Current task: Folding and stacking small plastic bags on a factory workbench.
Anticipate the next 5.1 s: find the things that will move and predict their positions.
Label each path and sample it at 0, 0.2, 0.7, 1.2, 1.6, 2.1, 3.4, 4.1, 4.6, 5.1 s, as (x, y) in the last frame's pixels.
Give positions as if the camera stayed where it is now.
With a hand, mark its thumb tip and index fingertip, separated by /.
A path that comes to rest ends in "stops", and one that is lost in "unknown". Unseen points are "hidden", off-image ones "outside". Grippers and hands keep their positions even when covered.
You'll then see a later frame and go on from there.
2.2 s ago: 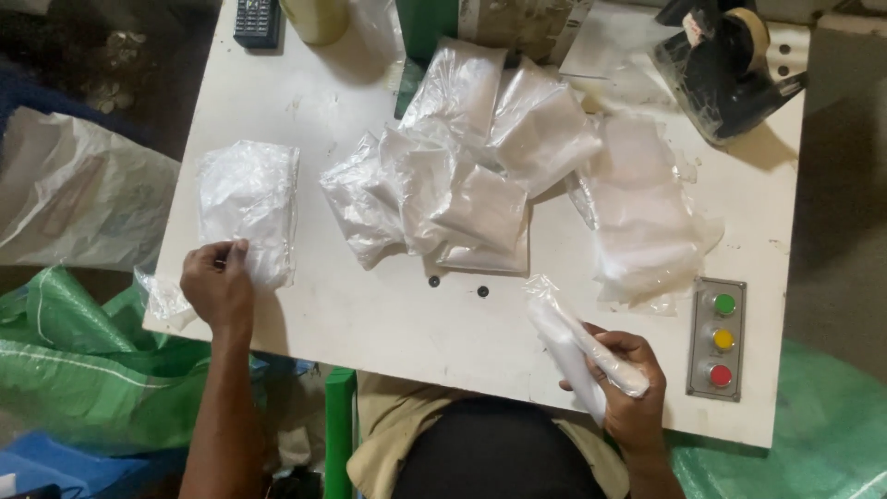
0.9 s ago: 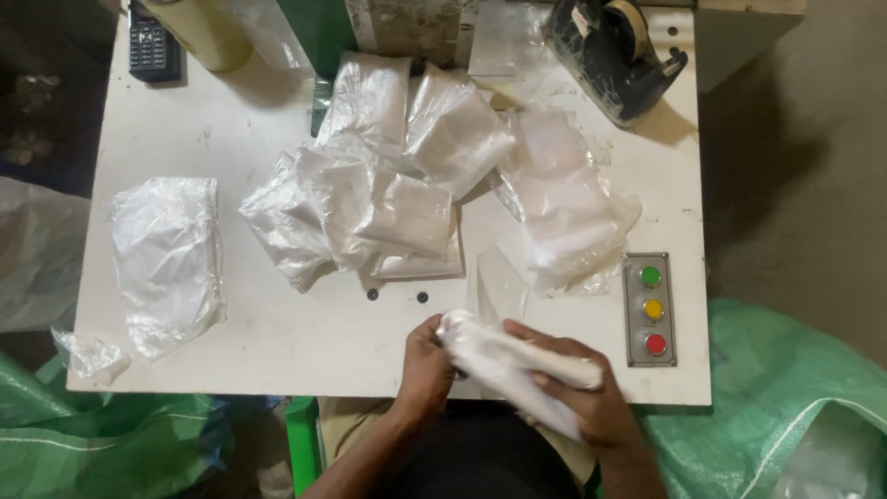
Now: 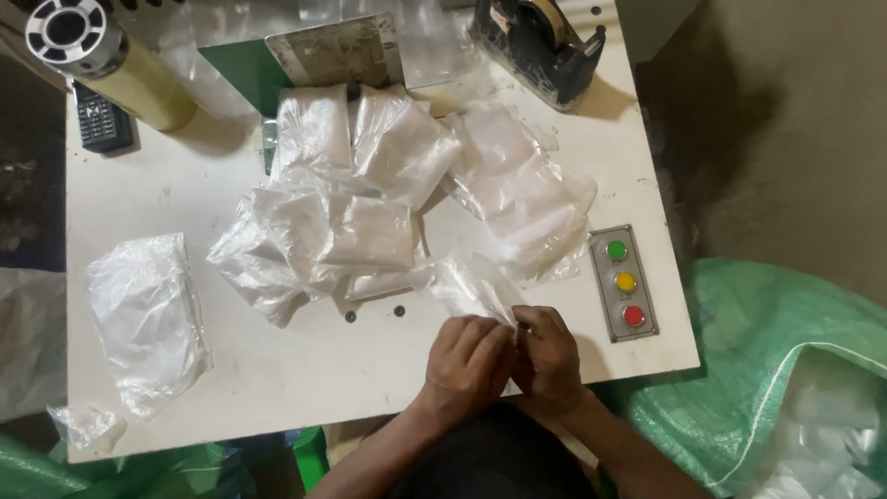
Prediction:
folded bundle of clear plastic bags: (482, 298) (478, 313) (450, 352) (447, 334) (447, 341) (469, 364) (392, 337) (422, 339) (438, 314) (379, 198)
clear plastic wrapper bag: (468, 288) (471, 309) (445, 352) (443, 332) (443, 341) (466, 364) (385, 339) (416, 340) (431, 318) hidden
left hand: (510, 338)/(509, 333) (516, 362)/(519, 358) (475, 378)/(470, 328) (450, 361)/(436, 308) (476, 359)/(481, 353) (444, 345)/(433, 321) (377, 360)/(373, 355) (446, 353)/(448, 348) (371, 337)/(387, 321) (405, 355)/(407, 349)
right hand: (509, 331)/(505, 326) (506, 318)/(499, 309) (501, 320)/(473, 318) (394, 366)/(402, 285) (524, 302)/(519, 269) (473, 335)/(472, 313) (574, 12)/(569, 50) (487, 286)/(490, 301) (443, 320)/(444, 308) (480, 178)/(478, 142)

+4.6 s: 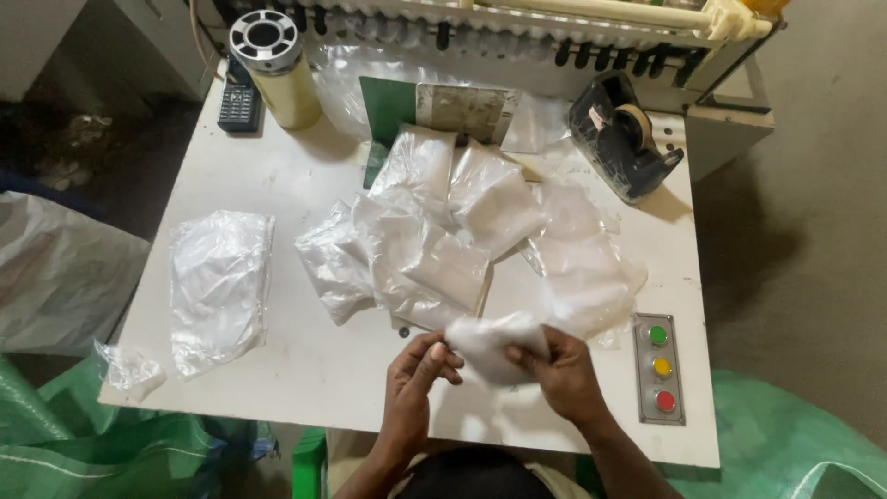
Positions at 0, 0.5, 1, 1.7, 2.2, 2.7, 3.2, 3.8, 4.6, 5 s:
folded bundle of clear plastic bags: (496, 347) (464, 233) stops
stack of clear plastic bags: (582, 263) (582, 263) (572, 269) (598, 346) (554, 329) (546, 344) (580, 357) (564, 369) (594, 381) (623, 373)
clear plastic wrapper bag: hidden hidden hidden hidden hidden hidden hidden (227, 295) (586, 334) (601, 349)
left hand: (445, 349)/(457, 339) (454, 377)/(455, 373) (490, 370)/(481, 342) (578, 348)/(584, 340) (526, 337)/(530, 323) (546, 354)/(537, 350) (388, 325)/(381, 308) (287, 316)/(292, 318) (553, 323)/(540, 329) (560, 347)/(545, 344)
right hand: (509, 351)/(508, 341) (554, 237)/(560, 207) (563, 264)/(580, 253) (614, 369)/(592, 354) (545, 398)/(585, 341) (547, 364)/(548, 350) (583, 361)/(581, 340) (574, 367)/(573, 345) (619, 414)/(593, 374) (623, 379)/(614, 344)

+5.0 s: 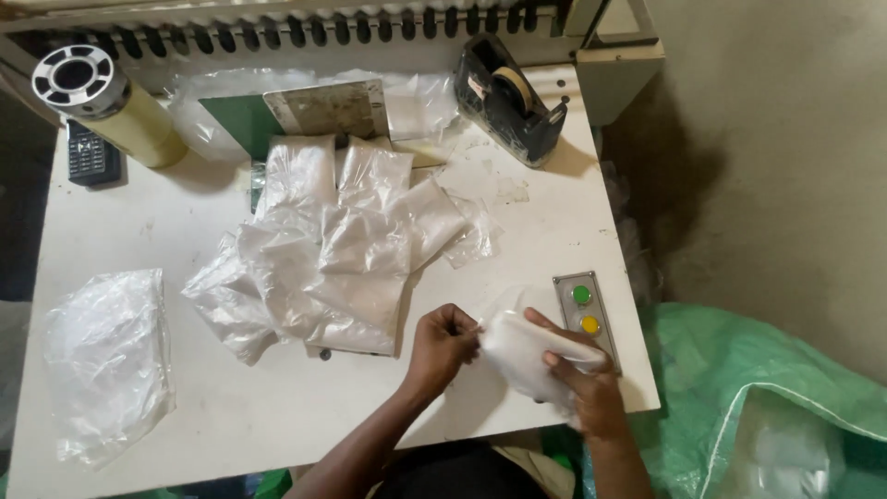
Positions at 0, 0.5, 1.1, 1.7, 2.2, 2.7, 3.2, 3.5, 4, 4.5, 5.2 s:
stack of clear plastic bags: (538, 353) (518, 349) (495, 318) (480, 354) (475, 340) (539, 347) (473, 395) (468, 402) (453, 408) (410, 352) (444, 332)
clear plastic wrapper bag: (521, 330) (521, 324) (484, 304) (479, 354) (472, 338) (535, 345) (469, 393) (463, 401) (448, 406) (403, 350) (440, 330)
left hand: (486, 334)/(468, 336) (467, 350)/(490, 312) (524, 364)/(527, 364) (487, 395)/(486, 345) (465, 360)/(458, 310) (487, 338)/(495, 341) (472, 354)/(461, 331) (464, 375)/(453, 359) (452, 389)/(444, 393) (406, 359)/(399, 357) (465, 348)/(471, 350)
right hand: (541, 358)/(532, 323) (538, 369)/(511, 337) (527, 343)/(516, 321) (558, 308)/(548, 288) (427, 345)/(442, 283) (534, 356)/(528, 314) (484, 354)/(479, 345) (479, 367)/(475, 354) (478, 371)/(480, 372) (544, 82)/(542, 112) (481, 318)/(488, 333)

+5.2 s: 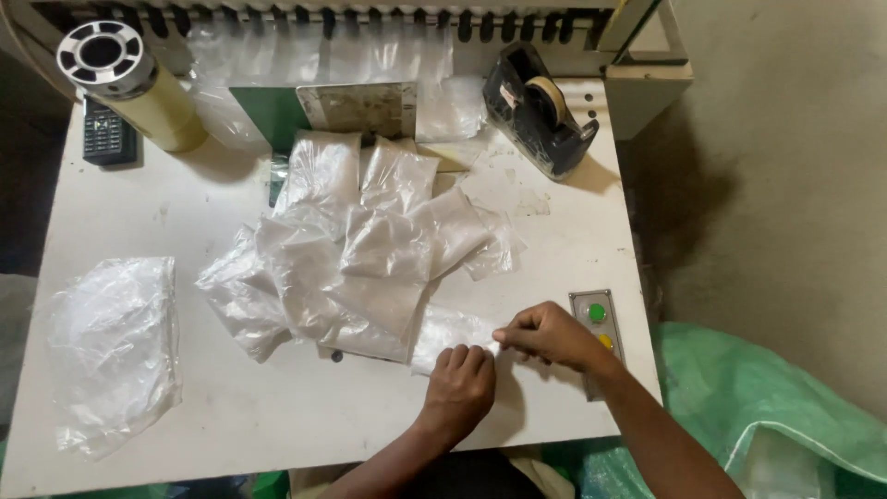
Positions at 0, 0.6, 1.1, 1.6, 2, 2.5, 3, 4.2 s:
stack of clear plastic bags: (455, 341) (467, 276) (449, 234) stops
clear plastic wrapper bag: (455, 341) (462, 280) hidden hidden hidden hidden hidden hidden
single small transparent bag: (493, 247) (493, 247) (493, 247) (493, 255) (523, 303) (416, 388) (416, 388) hidden
left hand: (479, 360)/(485, 363) (385, 382)/(384, 367) (378, 404)/(378, 410) (389, 393)/(390, 400) (388, 396)/(390, 403) (387, 400)/(387, 403) (299, 362)/(257, 341) (267, 77)/(245, 94)
right hand: (497, 332)/(502, 347) (477, 311)/(481, 277) (452, 276)/(454, 256) (494, 259)/(514, 234) (545, 313)/(548, 298) (538, 206)/(534, 205) (505, 206)/(508, 198) (436, 111)/(449, 95)

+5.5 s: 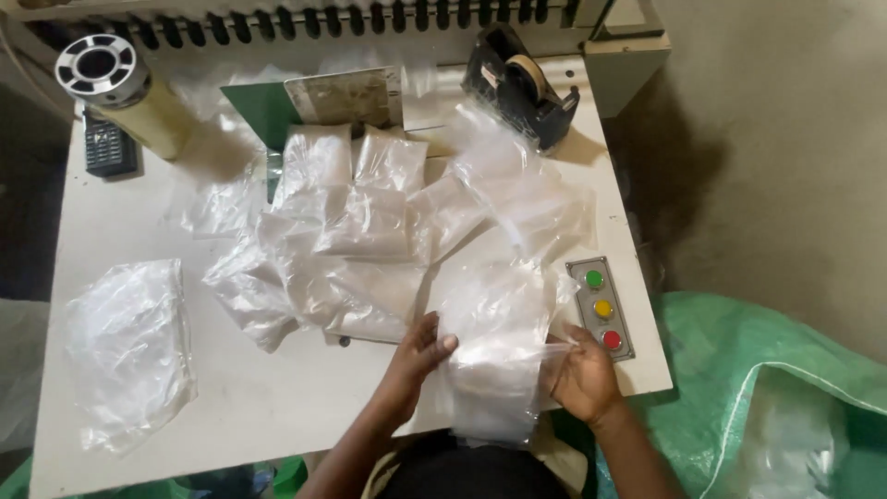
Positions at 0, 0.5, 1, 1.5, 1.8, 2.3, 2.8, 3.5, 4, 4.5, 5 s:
bundle of clear plastic bags: (496, 340) (504, 441) (444, 460) (447, 467) (442, 470) (485, 340) (484, 347) (516, 352) (627, 342) (538, 364) (543, 367)
clear plastic wrapper bag: hidden hidden hidden hidden hidden hidden hidden (124, 353) (493, 343) (519, 336) (514, 331)
left hand: (448, 335)/(438, 314) (456, 430)/(451, 419) (422, 464)/(437, 439) (404, 455)/(400, 420) (482, 481)/(508, 425) (387, 357)/(390, 350) (466, 341)/(464, 337) (83, 391)/(80, 395) (461, 328)/(474, 344) (478, 341)/(464, 318) (467, 324)/(462, 327)
right hand: (561, 327)/(533, 331) (519, 408)/(511, 376) (459, 485)/(432, 440) outside/(430, 469) outside/(440, 477) (502, 348)/(478, 323) (489, 358)/(492, 329) (518, 358)/(511, 332) (626, 349)/(635, 326) (567, 399)/(528, 360) (562, 392)/(534, 358)

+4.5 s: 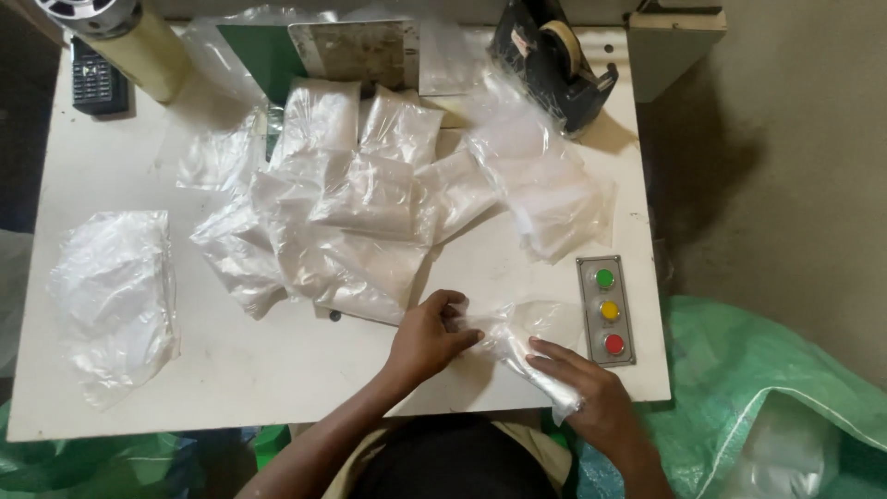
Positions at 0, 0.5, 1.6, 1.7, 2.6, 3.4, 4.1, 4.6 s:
bundle of clear plastic bags: (536, 363) (541, 366) (528, 311) (505, 312) (480, 342) (486, 324) (488, 357) (481, 368)
clear plastic wrapper bag: (520, 333) (515, 327) (516, 289) (493, 287) (477, 341) (486, 324) (488, 357) (481, 368)
left hand: (477, 334)/(464, 307) (467, 316)/(461, 318) (495, 320)/(491, 321) (518, 326)/(517, 321) (482, 382)/(484, 331) (481, 340)/(486, 285) (461, 309)/(461, 314) (466, 334)/(468, 330)
right hand: (563, 402)/(526, 359) (557, 394)/(532, 357) (542, 328)/(546, 314) (520, 340)/(536, 311) (537, 331)/(523, 324) (456, 311)/(473, 254) (510, 365)/(506, 342) (504, 325)/(496, 317)

